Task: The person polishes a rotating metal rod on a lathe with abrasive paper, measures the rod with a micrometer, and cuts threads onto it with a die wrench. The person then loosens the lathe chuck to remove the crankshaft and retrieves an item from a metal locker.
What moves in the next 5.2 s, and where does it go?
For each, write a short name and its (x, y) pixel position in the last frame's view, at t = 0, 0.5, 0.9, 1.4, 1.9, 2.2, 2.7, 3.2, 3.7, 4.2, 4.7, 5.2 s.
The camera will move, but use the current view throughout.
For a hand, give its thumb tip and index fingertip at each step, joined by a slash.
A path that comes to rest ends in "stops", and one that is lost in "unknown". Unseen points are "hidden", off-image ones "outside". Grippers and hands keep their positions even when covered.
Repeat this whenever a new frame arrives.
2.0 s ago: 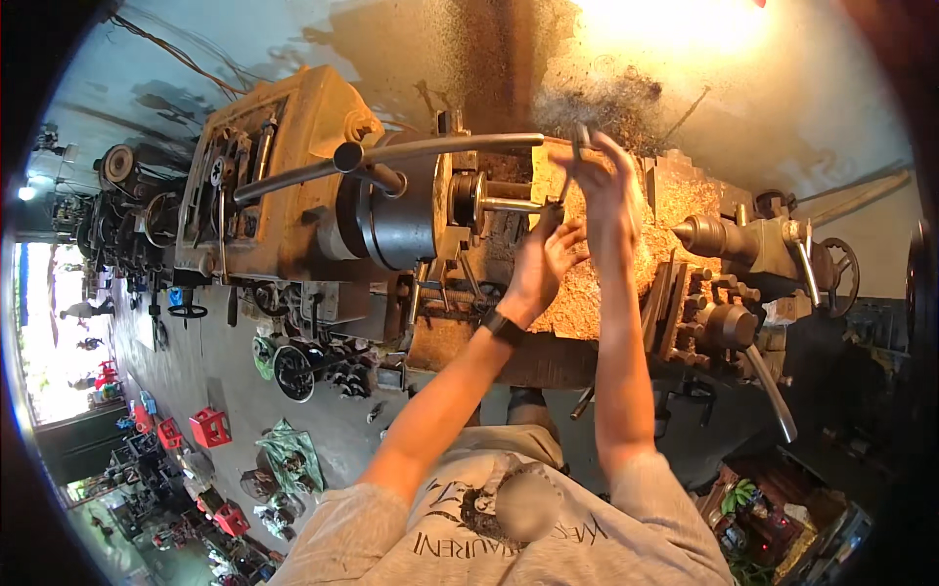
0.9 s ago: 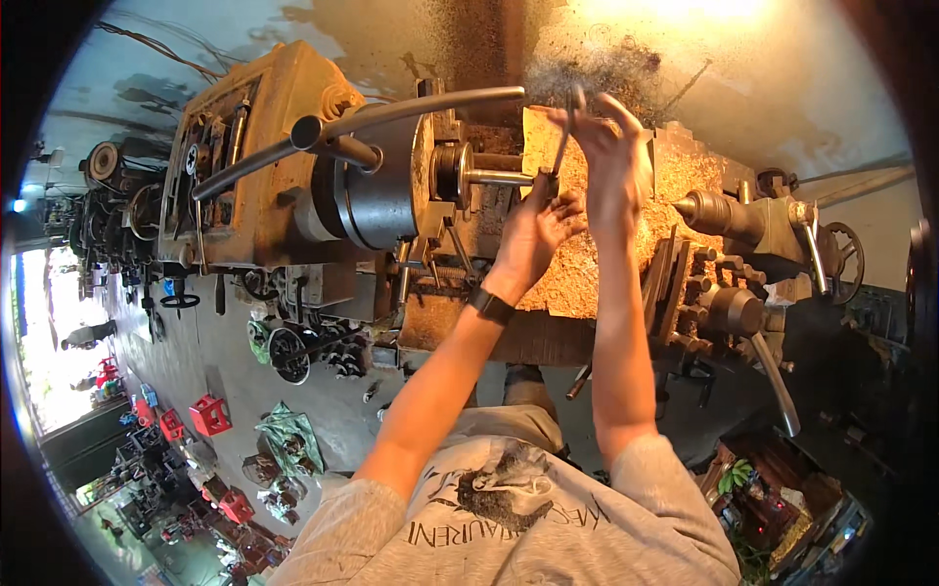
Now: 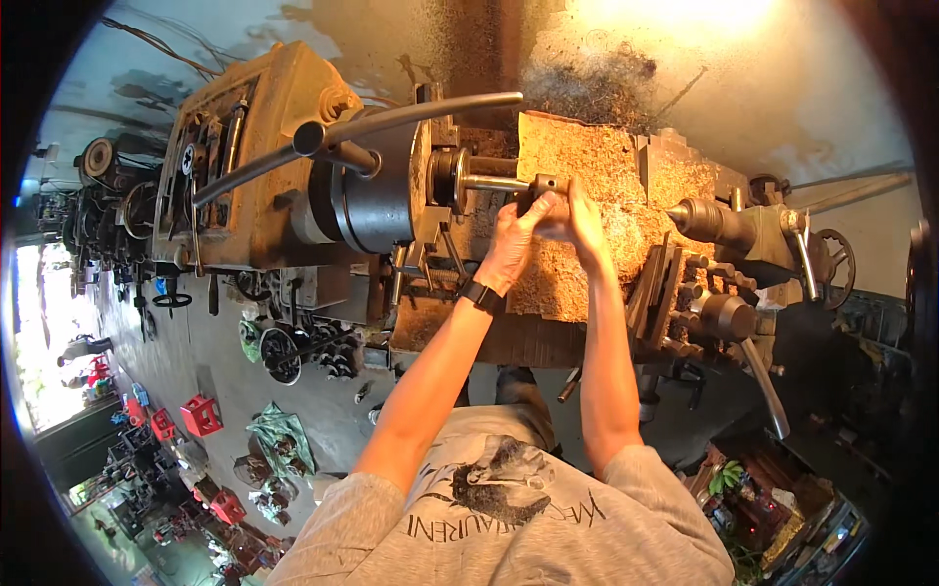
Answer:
die wrench with round head and steel handle: (547, 198) (534, 222) (545, 156) (538, 218) (547, 170) (584, 230) (414, 381) (204, 359) (175, 362) (87, 354) hidden hidden
second die wrench with round head and steel handle: (191, 183) (191, 183) (191, 183) (191, 183) (191, 183) (191, 183) (191, 183) (191, 183) (199, 196) (121, 153) hidden hidden
left hand: (545, 194)/(555, 194) (540, 191)/(558, 192) (537, 189)/(547, 183) (537, 210)/(547, 203) (526, 223)/(536, 219) (539, 244)/(540, 242) (338, 385)/(314, 343) (213, 404)/(197, 398) (187, 399)/(181, 401) (106, 398)/(106, 396) unknown
right hand: (573, 179)/(549, 194) (573, 207)/(554, 208) (586, 116)/(553, 119) (574, 183)/(559, 197) (544, 210)/(546, 182) (573, 267)/(577, 235) (525, 333)/(468, 347) (195, 271)/(196, 290) (229, 261)/(214, 240) (91, 156)/(91, 133) unknown

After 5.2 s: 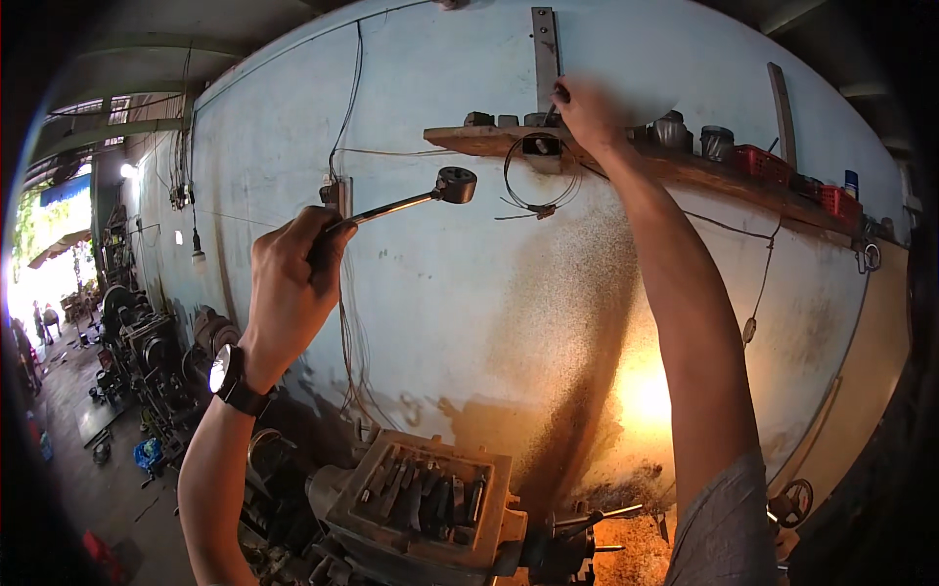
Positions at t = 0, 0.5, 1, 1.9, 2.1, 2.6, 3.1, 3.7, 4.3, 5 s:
die wrench with round head and steel handle: (403, 204) (478, 233) (642, 271) (562, 117) (559, 116) hidden hidden hidden hidden hidden
long T-handle chuck key: (593, 519) (593, 519) (593, 519) (593, 519) (593, 519) (593, 519) (559, 512) (565, 507) (572, 498) (572, 519)
left hand: (347, 225)/(335, 234) (432, 259)/(417, 266) (642, 310)/(629, 272) (456, 444)/(457, 418) (465, 463)/(462, 432) (570, 493)/(574, 475) (529, 524)/(528, 512) (534, 553)/(514, 565) (576, 505)/(562, 496) (565, 518)/(580, 512)
right hand: (552, 94)/(557, 88) (558, 177)/(551, 150) (631, 261)/(631, 261) (570, 116)/(581, 116) (572, 119)/(581, 107) (674, 389)/(674, 366) (603, 579)/(593, 583) (578, 532)/(567, 533) (575, 532)/(568, 532) (589, 535)/(584, 536)

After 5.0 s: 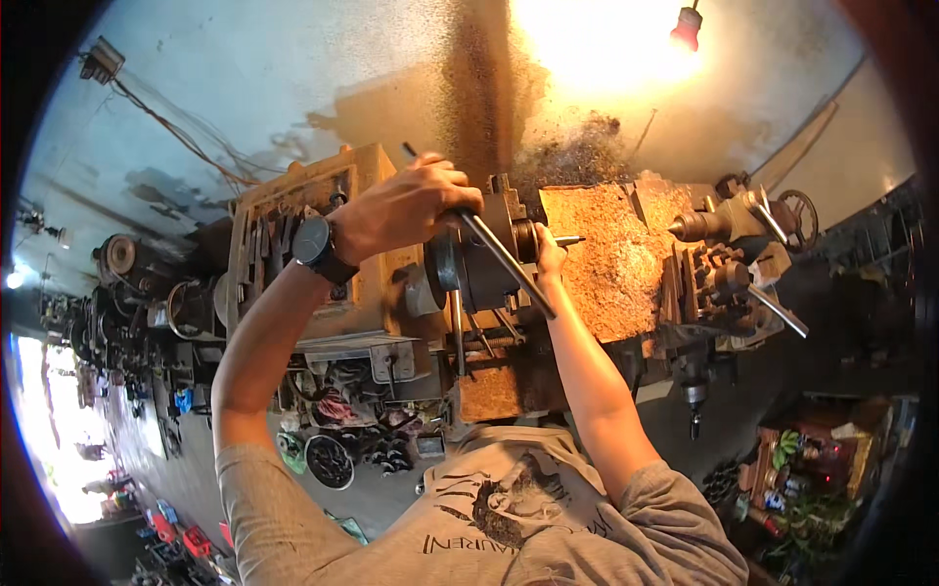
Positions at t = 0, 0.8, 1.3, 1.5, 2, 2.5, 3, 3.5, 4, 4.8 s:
long T-handle chuck key: (469, 220) (452, 206) (448, 197) (471, 202) (476, 204) (488, 221) stops
steel crankshaft with connecting rod: (528, 240) (525, 244) (528, 240) (528, 240) (588, 254) (606, 374) (526, 465) (563, 478) (736, 526) (852, 420)
left hand: (460, 218)/(480, 203) (368, 195)/(341, 186) (356, 252)/(334, 257) (381, 282)/(375, 280) (445, 228)/(454, 203) (563, 399)/(570, 396) (464, 400)/(514, 367) (508, 408)/(544, 381) (694, 453)/(713, 452) (826, 387)/(831, 394)
right hand: (539, 222)/(534, 224) (533, 227)/(521, 222) (531, 223)/(523, 217) (533, 223)/(525, 219) (594, 235)/(586, 235) (602, 343)/(584, 330) (587, 432)/(609, 382) (593, 418)/(584, 416) (695, 510)/(696, 499) (838, 421)/(834, 420)

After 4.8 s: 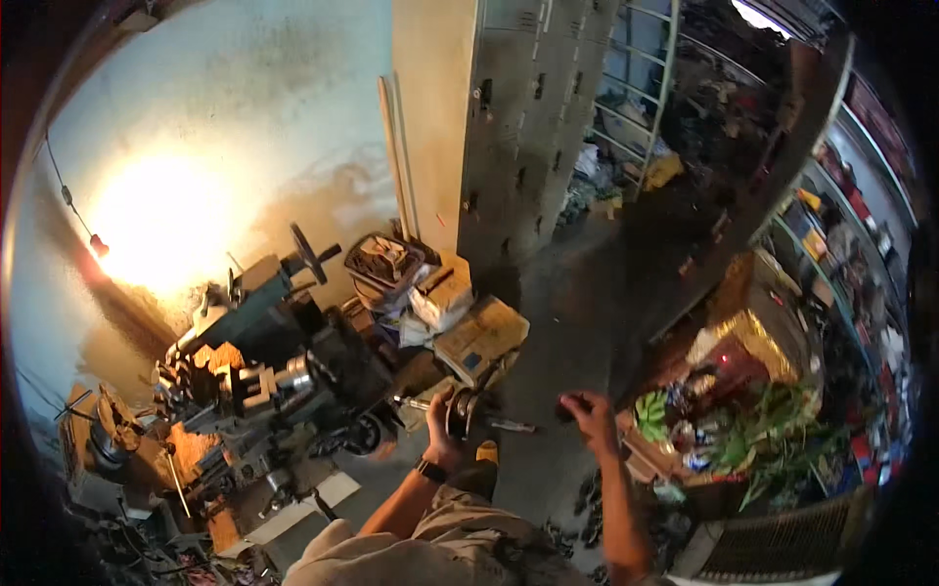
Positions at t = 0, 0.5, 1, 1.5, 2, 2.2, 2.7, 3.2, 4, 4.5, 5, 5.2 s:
steel crankshaft with connecting rod: (462, 415) (464, 261) (518, 221) (518, 211) (516, 216) (526, 217) (523, 207) (527, 200) (574, 260) (597, 386) (548, 454) (549, 433)
grey metal locker door: (503, 95) (503, 95) (484, 86) (547, 93) (556, 81) (556, 81) (556, 81) (536, 99) (485, 75) (496, 76) stops
clear plastic bag with a small part: hidden hidden hidden hidden hidden hidden (625, 106) (580, 100) (488, 97) (484, 169) (472, 87) (463, 85)
left hand: (438, 387)/(470, 384) (432, 252)/(450, 238) (495, 219)/(497, 205) (497, 206)/(503, 198) (496, 213)/(494, 204) (508, 217)/(503, 205) (503, 204)/(504, 197) (507, 195)/(509, 188) (568, 271)/(552, 260) (597, 407)/(575, 396) (543, 473)/(517, 457) (541, 449)/(517, 432)
right hand: (566, 389)/(565, 391) (513, 112)/(508, 114) (468, 105)/(468, 106) (599, 105)/(588, 108) (460, 112)/(456, 98) (442, 123)/(442, 120) (634, 99)/(634, 88) (596, 84)/(590, 79) (490, 86)/(486, 84) (494, 160)/(487, 152) (473, 64)/(475, 63) (457, 62)/(461, 58)

